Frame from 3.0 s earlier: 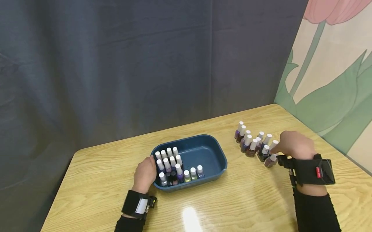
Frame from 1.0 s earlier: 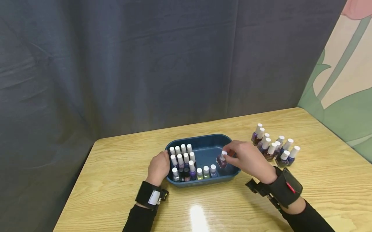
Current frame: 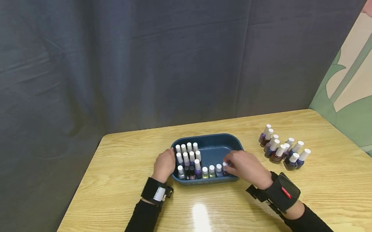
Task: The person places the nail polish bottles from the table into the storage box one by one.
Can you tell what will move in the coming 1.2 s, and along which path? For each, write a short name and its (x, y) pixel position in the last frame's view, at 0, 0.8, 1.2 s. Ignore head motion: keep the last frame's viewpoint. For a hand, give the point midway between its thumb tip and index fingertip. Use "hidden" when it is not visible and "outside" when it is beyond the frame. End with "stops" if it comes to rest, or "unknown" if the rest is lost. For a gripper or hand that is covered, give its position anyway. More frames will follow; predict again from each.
right hand: (229, 165) (231, 163) (268, 144)

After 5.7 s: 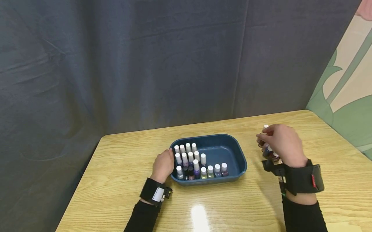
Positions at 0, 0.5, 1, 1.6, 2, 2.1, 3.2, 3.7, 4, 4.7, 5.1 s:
dark red nail polish bottle: (275, 157) (275, 157) (274, 155) (263, 145) (234, 142) (223, 146) (210, 160) stops

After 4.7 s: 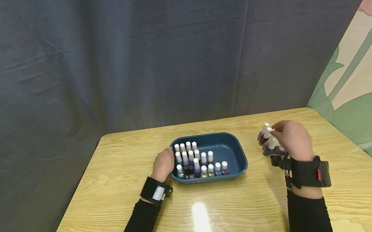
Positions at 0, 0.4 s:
right hand: (275, 132) (277, 139)

